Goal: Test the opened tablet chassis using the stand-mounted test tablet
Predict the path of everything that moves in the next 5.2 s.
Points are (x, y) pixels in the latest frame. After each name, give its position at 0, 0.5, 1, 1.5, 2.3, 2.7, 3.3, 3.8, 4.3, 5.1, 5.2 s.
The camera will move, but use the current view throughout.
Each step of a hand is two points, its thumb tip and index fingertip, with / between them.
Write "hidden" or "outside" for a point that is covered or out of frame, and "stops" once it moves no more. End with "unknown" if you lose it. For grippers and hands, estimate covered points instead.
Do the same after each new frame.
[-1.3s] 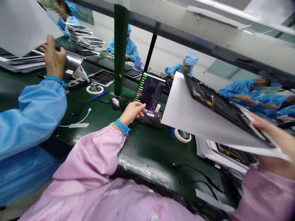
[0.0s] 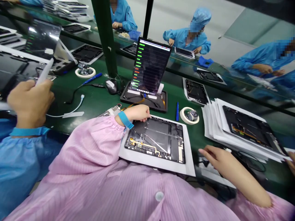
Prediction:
black plug-in test cable: (203, 163) hidden hidden hidden hidden hidden hidden (197, 166) (201, 149) (193, 147) (192, 148)
orange flex cable: hidden hidden (128, 108) (128, 109) (129, 108) (140, 124) hidden hidden hidden hidden hidden
left hand: (150, 117)/(148, 119) (145, 120)/(147, 121) (142, 125)/(145, 127) (143, 127)/(145, 129) (149, 125)/(148, 124) (155, 93)/(154, 80) (174, 118)/(172, 119) (171, 123)/(168, 122) (171, 122)/(167, 122) stops
right hand: (199, 151)/(207, 159) (149, 131)/(150, 129) (148, 128)/(149, 129) (148, 128)/(149, 129) (150, 126)/(150, 128) (151, 126)/(150, 128) (167, 149)/(160, 139) (200, 170)/(197, 163) (198, 151)/(196, 145) (192, 147)/(189, 147) (192, 149)/(191, 149)

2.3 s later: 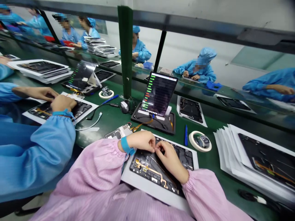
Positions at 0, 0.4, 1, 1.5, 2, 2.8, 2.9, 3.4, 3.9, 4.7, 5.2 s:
opened tablet chassis with white sheet: (160, 167) (161, 166) (164, 169) (163, 165) (162, 164) (162, 164) (163, 165) (163, 166) (164, 166) (173, 174) (168, 170)
black plug-in test cable: hidden hidden hidden (213, 210) (215, 185) (206, 182) (204, 183) (203, 183) (203, 184) (209, 186) (201, 181)
orange flex cable: (137, 128) (146, 145) hidden hidden hidden hidden hidden hidden hidden hidden hidden
left hand: (155, 148)/(154, 147) (162, 116)/(162, 104) (180, 143)/(178, 143) (178, 148)/(175, 146) (178, 147)/(174, 146) (178, 145)/(174, 145) (179, 145)/(176, 145) (182, 149)/(178, 148) (182, 149)/(179, 149) (191, 152)/(181, 151) (185, 150)/(177, 151)
right hand: (156, 149)/(156, 150) (157, 148)/(156, 150) (172, 178)/(165, 165) (216, 218)/(211, 204) (212, 187)/(209, 180) (203, 181)/(200, 181) (203, 183)/(202, 183) (201, 182)/(199, 181) (201, 184)/(201, 183) (208, 186)/(205, 184) (201, 185)/(196, 181)

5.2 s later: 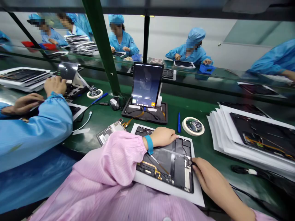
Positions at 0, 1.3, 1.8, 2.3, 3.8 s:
right hand: (195, 167)/(191, 164) (194, 169)/(190, 161) (196, 169)/(190, 161) (194, 168)/(190, 164) (198, 165)/(197, 165)

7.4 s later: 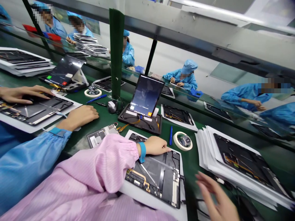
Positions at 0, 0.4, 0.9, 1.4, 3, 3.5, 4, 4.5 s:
opened tablet chassis with white sheet: (154, 170) (155, 171) (151, 170) (148, 167) (155, 168) (156, 170) (156, 171) (154, 171)
black plug-in test cable: (183, 179) (182, 177) (213, 176) (185, 175) (183, 178) stops

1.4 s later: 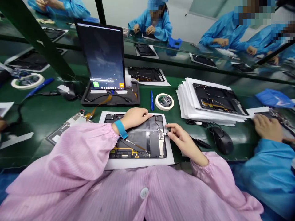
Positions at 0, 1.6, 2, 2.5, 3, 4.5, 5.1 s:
opened tablet chassis with white sheet: (136, 136) (142, 136) (143, 137) (143, 137) (142, 138) (134, 139) (134, 139)
blue pen: (152, 100) (152, 100) (152, 100) (152, 100) (152, 100) (147, 96) (152, 100)
left hand: (153, 115)/(145, 119) (155, 115)/(149, 116) (155, 114)/(149, 117) (155, 114)/(148, 117) (154, 115)/(149, 117) (95, 83)/(95, 81) (99, 84)/(95, 83)

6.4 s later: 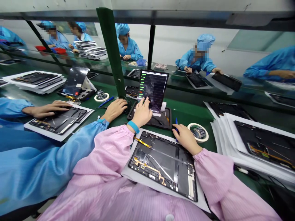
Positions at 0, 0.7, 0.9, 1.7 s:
blue pen: (177, 128) (192, 125) (231, 154) (214, 170)
left hand: (150, 110)/(150, 102) (163, 122)/(166, 117) (165, 134)/(164, 135) (163, 152)/(157, 147)
right hand: (174, 129)/(173, 126) (197, 123)/(189, 118) (206, 138)/(210, 138) (192, 158)/(194, 161)

